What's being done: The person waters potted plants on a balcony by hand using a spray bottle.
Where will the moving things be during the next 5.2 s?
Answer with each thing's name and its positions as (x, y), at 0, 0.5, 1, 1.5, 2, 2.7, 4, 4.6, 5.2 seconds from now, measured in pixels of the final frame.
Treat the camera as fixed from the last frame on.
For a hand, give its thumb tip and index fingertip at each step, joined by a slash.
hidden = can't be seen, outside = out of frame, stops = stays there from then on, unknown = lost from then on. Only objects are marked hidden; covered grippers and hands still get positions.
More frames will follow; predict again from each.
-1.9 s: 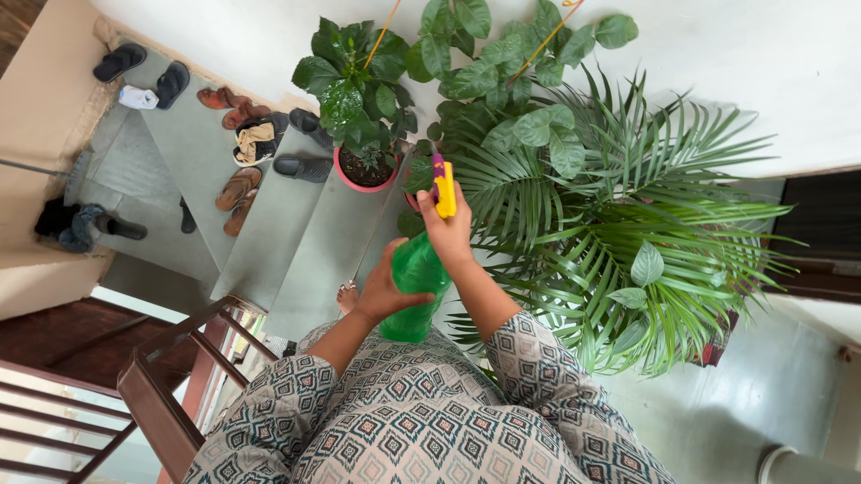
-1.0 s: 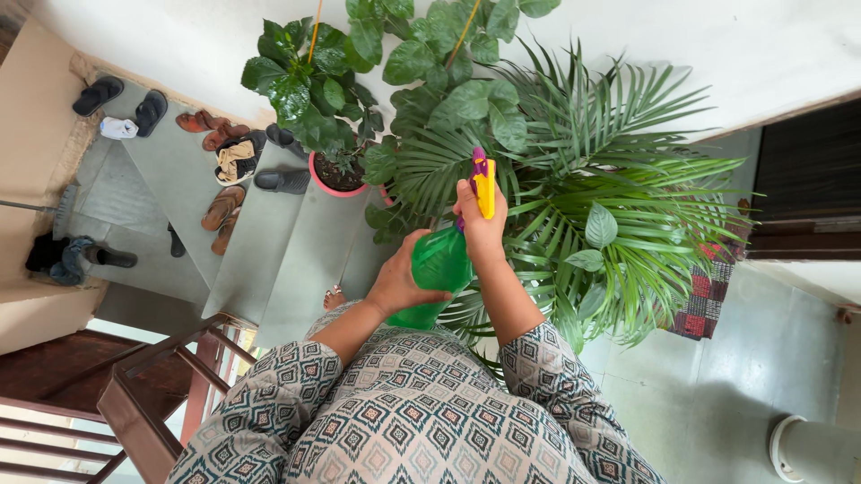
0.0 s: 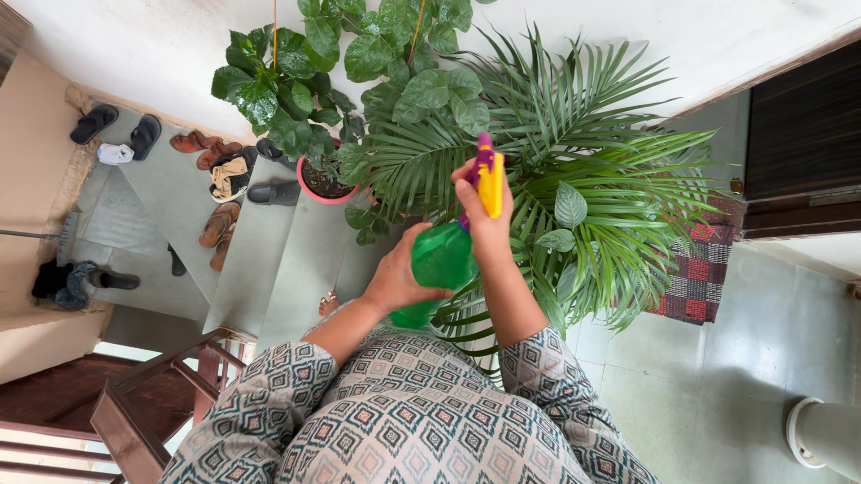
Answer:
green spray bottle with yellow and purple trigger: (443, 257) (412, 267) (394, 268) (417, 265) (418, 256) (337, 249) (349, 260) (321, 238) (345, 247)
left hand: (450, 295)/(427, 224) (426, 303)/(391, 238) (413, 302)/(371, 242) (431, 299)/(398, 238) (421, 295)/(411, 233) (330, 283)/(337, 219) (321, 223)/(337, 227) (268, 223)/(279, 226) (297, 225)/(304, 235)
right hand: (462, 185)/(471, 172) (410, 194)/(415, 191) (382, 195)/(389, 193) (420, 201)/(425, 194) (432, 211)/(445, 194) (367, 203)/(376, 202) (354, 245)/(389, 215) (364, 201)/(377, 187) (391, 215)/(405, 206)

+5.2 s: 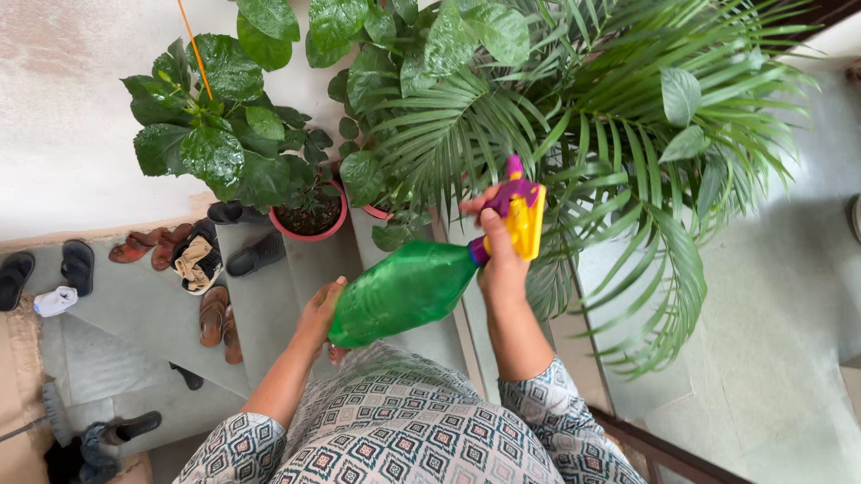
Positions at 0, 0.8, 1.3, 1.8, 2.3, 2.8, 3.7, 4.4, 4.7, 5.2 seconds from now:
green spray bottle with yellow and purple trigger: (420, 281) (362, 296) (331, 315) (294, 338) (297, 335) (313, 316) (316, 324) (332, 318) (301, 295) (319, 275)
left hand: (338, 284)/(344, 290) (297, 313)/(307, 316) (275, 334)/(288, 333) (246, 378)/(261, 375) (247, 374)/(261, 374) (262, 358)/(277, 356) (270, 366)/(285, 367) (290, 331)/(306, 327) (316, 320)/(299, 275) (337, 274)/(321, 248)
right hand: (487, 214)/(494, 194) (393, 219)/(398, 197) (348, 232)/(352, 216) (278, 252)/(282, 247) (286, 243)/(291, 250) (311, 225)/(313, 229) (311, 229)/(314, 248) (320, 279)/(316, 236) (293, 292)/(279, 243) (367, 328)/(355, 198)

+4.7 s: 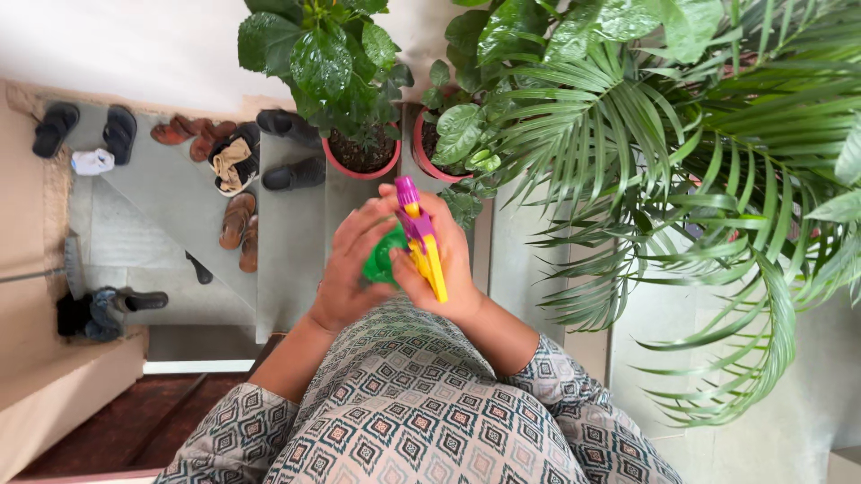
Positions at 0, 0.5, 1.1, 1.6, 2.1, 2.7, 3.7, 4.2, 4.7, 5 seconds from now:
green spray bottle with yellow and purple trigger: (393, 254) (434, 245) (425, 247) (419, 265) (417, 256) (402, 258) (424, 245) (428, 245) (423, 253) (414, 258)
left hand: (393, 280)/(386, 229) (452, 250)/(444, 218) (432, 238)/(367, 176) (392, 202)/(383, 196) (390, 195)/(382, 196) (366, 202)/(356, 193) (411, 182)/(402, 182) (421, 180)/(414, 184) (415, 188)/(407, 191) (398, 196)/(392, 199)
right hand: (394, 252)/(399, 199) (452, 308)/(482, 169) (411, 290)/(445, 215) (421, 299)/(444, 241) (423, 290)/(442, 234) (412, 290)/(427, 235) (425, 280)/(451, 231) (424, 278)/(454, 231) (422, 287)/(450, 241) (417, 291)/(442, 242)

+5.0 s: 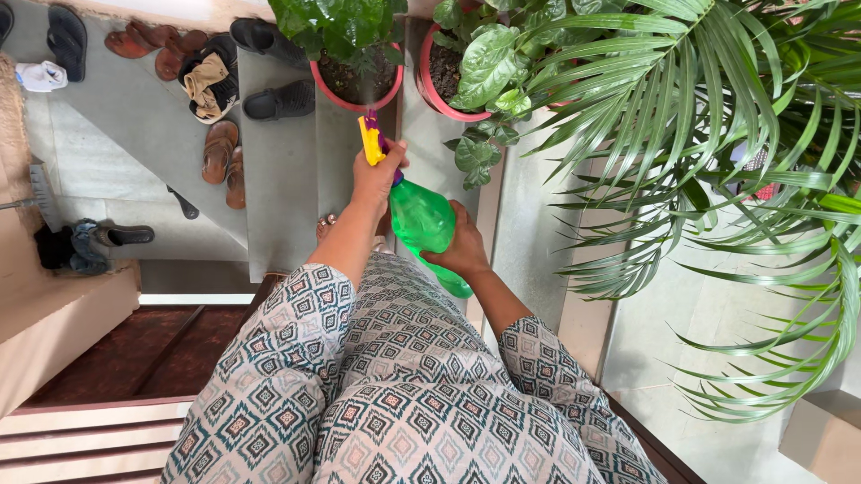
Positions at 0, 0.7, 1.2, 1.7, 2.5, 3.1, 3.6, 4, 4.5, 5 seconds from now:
green spray bottle with yellow and purple trigger: (421, 218) (421, 224) (428, 227) (410, 221) (410, 208) (414, 214) (415, 220) (389, 220) (376, 219) (421, 223)
left hand: (404, 145)/(396, 148) (392, 159)/(384, 157) (403, 161)/(396, 166) (379, 153)/(372, 158) (385, 127)/(377, 129) (399, 132)/(376, 111) (412, 134)/(386, 104) (355, 129)/(333, 109) (349, 123)/(333, 112) (419, 132)/(398, 131)
right hand: (424, 254)/(453, 200) (429, 262)/(449, 206) (436, 264)/(455, 209) (421, 255)/(437, 201) (414, 245)/(440, 182) (408, 249)/(447, 182) (404, 252)/(454, 182) (390, 258)/(428, 183) (375, 259)/(420, 185) (406, 259)/(444, 195)

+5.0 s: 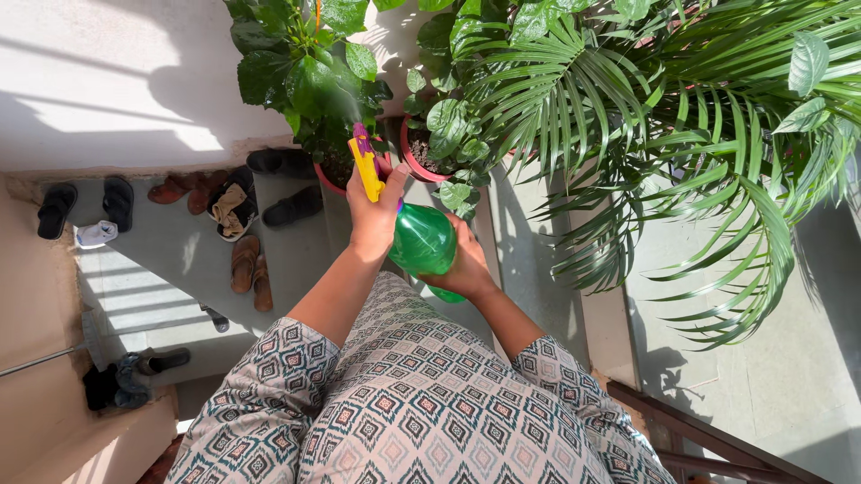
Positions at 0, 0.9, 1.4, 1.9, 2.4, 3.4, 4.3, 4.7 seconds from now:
green spray bottle with yellow and purple trigger: (421, 238) (523, 241) (555, 242) (567, 235) (539, 234) (512, 251) (478, 263) (476, 267)
left hand: (404, 169)/(390, 173) (563, 170)/(543, 161) (607, 171)/(587, 148) (645, 170)/(630, 133) (592, 162)/(573, 139) (541, 184)/(524, 165) (486, 203)/(473, 184) (482, 208)/(468, 188)
right hand: (417, 274)/(434, 216) (493, 267)/(544, 216) (516, 267)/(570, 220) (524, 261)/(577, 219) (505, 262)/(560, 216) (482, 279)/(532, 233) (462, 295)/(499, 248) (461, 296)/(495, 254)

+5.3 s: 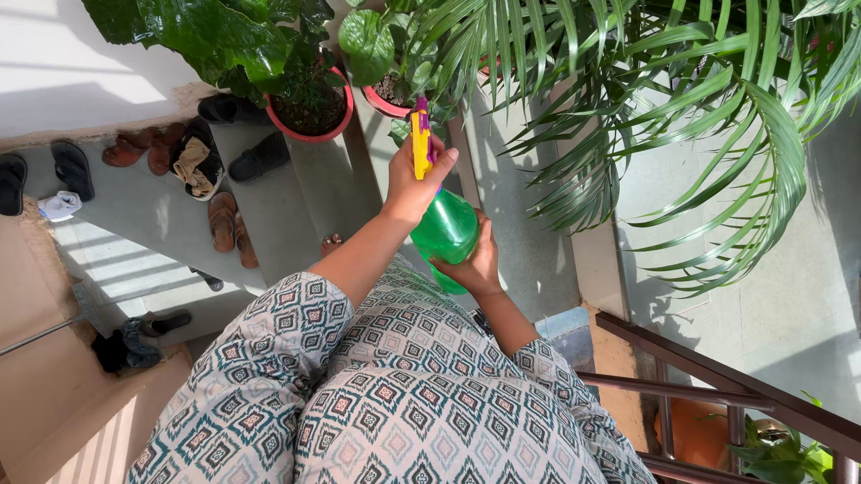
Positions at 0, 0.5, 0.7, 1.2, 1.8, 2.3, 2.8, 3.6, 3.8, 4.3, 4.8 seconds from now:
green spray bottle with yellow and purple trigger: (445, 226) (447, 228) (445, 231) (438, 235) (417, 211) (410, 204) (433, 219) (448, 242) (447, 246) (443, 252) (439, 259)
left hand: (455, 154)/(440, 148) (457, 158)/(443, 159) (450, 166)/(438, 151) (439, 168)/(426, 152) (414, 133)/(403, 132) (408, 123)/(397, 123) (443, 146)/(431, 141) (460, 180)/(450, 177) (458, 187)/(449, 173) (447, 197)/(436, 185) (436, 207)/(425, 204)
right hand: (431, 258)/(467, 210) (434, 260)/(475, 212) (434, 263)/(473, 216) (429, 268)/(465, 221) (410, 244)/(447, 194) (404, 239)/(442, 186) (418, 252)/(462, 208) (434, 272)/(475, 233) (433, 277)/(474, 239) (433, 285)/(473, 243) (435, 291)/(466, 247)

